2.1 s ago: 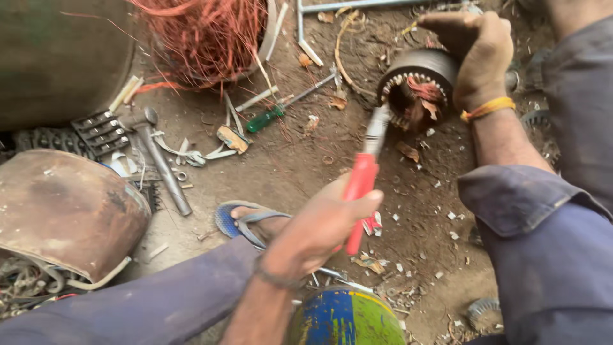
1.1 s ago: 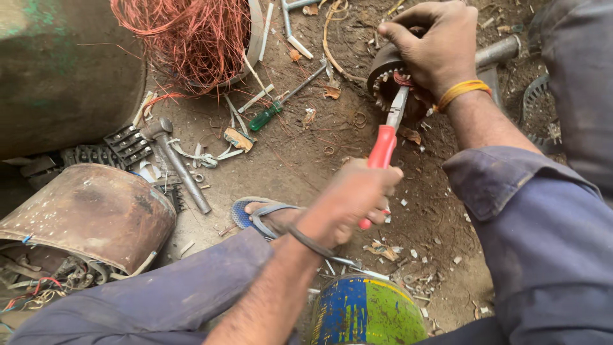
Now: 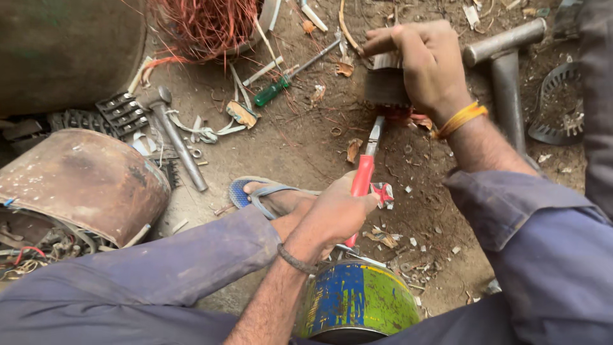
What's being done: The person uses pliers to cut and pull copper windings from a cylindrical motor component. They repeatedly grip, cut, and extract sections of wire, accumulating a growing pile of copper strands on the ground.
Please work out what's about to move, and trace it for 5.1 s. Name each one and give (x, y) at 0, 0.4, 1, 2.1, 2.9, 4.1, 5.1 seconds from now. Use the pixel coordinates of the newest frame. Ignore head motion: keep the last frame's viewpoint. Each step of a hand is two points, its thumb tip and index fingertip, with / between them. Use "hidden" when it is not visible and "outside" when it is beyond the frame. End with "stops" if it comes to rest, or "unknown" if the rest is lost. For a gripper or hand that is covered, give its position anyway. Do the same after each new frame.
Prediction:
red-handled pliers: (365, 170) (365, 162) (362, 156) (290, 163) (145, 198) (371, 169) (360, 179)
cylindrical motor stator: (393, 84) (394, 81) (394, 90) (396, 80) (396, 83) (392, 86) (368, 94)
left hand: (376, 199)/(371, 184) (377, 190)/(377, 187) (381, 156)/(381, 171) (307, 203)/(310, 196) (242, 244)/(256, 196) (374, 199)/(363, 198) (358, 211)/(354, 191)
right hand: (398, 26)/(371, 43) (411, 57)/(398, 35) (397, 74)/(391, 47) (410, 48)/(413, 34) (413, 51)/(417, 35) (409, 57)/(409, 45) (382, 69)/(383, 55)

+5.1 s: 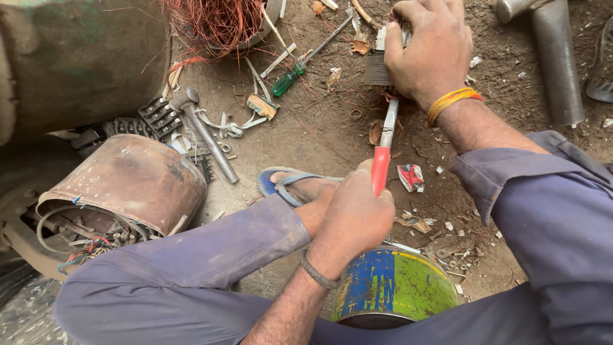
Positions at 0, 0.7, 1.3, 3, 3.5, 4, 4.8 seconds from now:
red-handled pliers: (382, 158) (380, 154) (389, 162) (376, 157) (384, 151) (392, 180) (271, 144)
cylindrical motor stator: (387, 65) (386, 67) (390, 67) (385, 65) (385, 62) (384, 60) (375, 69)
left hand: (381, 191)/(377, 171) (379, 191)/(374, 174) (399, 203)/(376, 191) (386, 198)/(378, 198) (393, 182)/(394, 165) (408, 202)/(400, 221) (292, 190)/(300, 179)
right hand: (400, 34)/(400, 19) (398, 34)/(397, 16) (379, 52)/(405, 20) (366, 43)/(401, 25) unknown

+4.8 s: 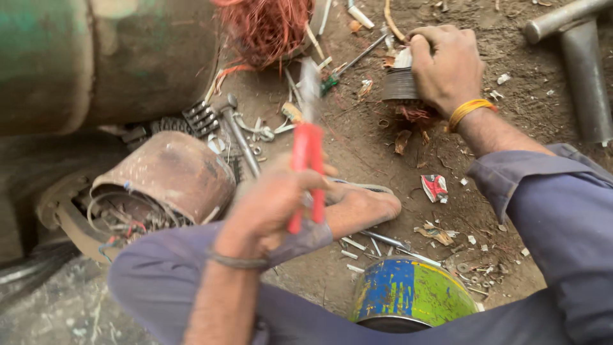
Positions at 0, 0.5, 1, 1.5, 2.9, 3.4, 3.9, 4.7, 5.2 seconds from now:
red-handled pliers: (307, 142) (404, 168) (359, 284) (288, 153) (395, 173) (391, 177) (393, 175) (368, 233) (438, 173)
cylindrical motor stator: (404, 81) (401, 86) (404, 81) (404, 82) (400, 91) (400, 93) (400, 94) (365, 135) (455, 37)
left hand: (323, 183)/(330, 175) (404, 199)/(403, 199) (350, 278)/(344, 269) (293, 157)/(298, 145) (413, 190)/(398, 169) (399, 201)/(391, 177) (403, 202)/(398, 216) (378, 274)/(375, 263) (443, 227)/(427, 210)
right hand: (416, 38)/(412, 36) (418, 46)/(409, 38) (399, 54)/(413, 38) (412, 45)/(415, 32) (376, 77)/(399, 50) unknown

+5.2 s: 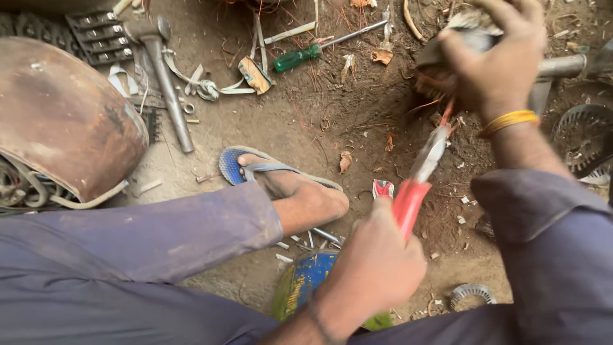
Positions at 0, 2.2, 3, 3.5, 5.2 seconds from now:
red-handled pliers: (412, 195) (395, 129) (388, 165) (363, 172) (402, 192)
cylindrical motor stator: (452, 59) (421, 68) (418, 64) (404, 76) (424, 55)
left hand: (410, 251)/(390, 227) (407, 148)/(385, 151) (398, 193)/(385, 190) (363, 202)/(346, 183) (423, 220)/(412, 225)
right hand: (454, 39)/(474, 2) (393, 47)/(418, 64) (398, 83)/(434, 70) (381, 88)/(406, 37) (408, 59)/(449, 63)

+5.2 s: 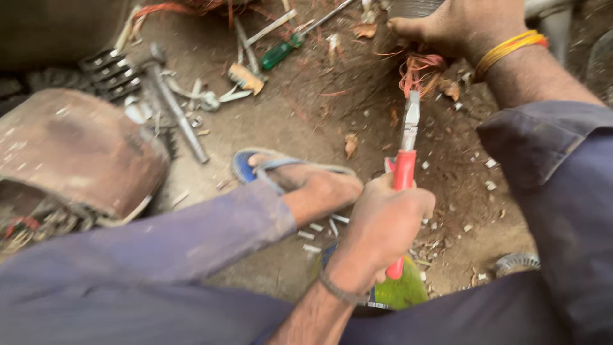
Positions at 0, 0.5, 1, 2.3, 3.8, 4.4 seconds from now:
red-handled pliers: (405, 168) (348, 167) (329, 153) (362, 159) stops
cylindrical motor stator: (418, 17) (407, 16) (396, 12) (407, 12) (405, 15) (382, 28)
bundle of copper wire strands: (418, 73) (392, 83) (378, 82) (386, 95) (401, 70) (380, 84)
left hand: (430, 194)/(420, 201) (352, 193)/(348, 202) (298, 169)/(300, 150) (367, 76)/(384, 92) (369, 40)/(366, 95) (346, 68)/(352, 118)
right hand: (400, 26)/(448, 19) (376, 39)/outside (368, 39)/outside (380, 23)/outside (390, 3)/outside (360, 25)/(372, 4)

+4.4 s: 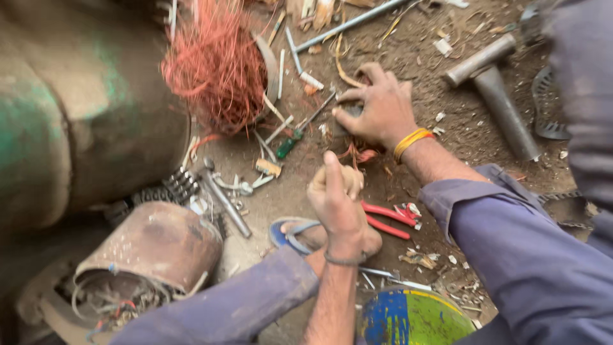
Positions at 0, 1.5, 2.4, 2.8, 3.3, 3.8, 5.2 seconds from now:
cylindrical motor stator: (356, 115) (371, 92) (358, 100) (351, 98) (350, 99) (354, 100) (377, 94)
bundle of copper wire strands: (354, 161) (337, 237) (209, 130) (157, 76) hidden hidden hidden
left hand: (323, 157)/(337, 190) (332, 255)/(325, 266) (253, 108)/(255, 111) (159, 81)/(166, 85) (236, 86)/(206, 79) (352, 130)/(360, 132) (343, 184)/(338, 172)
right hand: (338, 119)/(345, 102) (330, 93)/(344, 80) (367, 70)/(364, 68) (357, 74)/(355, 72) (353, 77)/(353, 72) (342, 90)/(352, 80) (413, 84)/(412, 47)

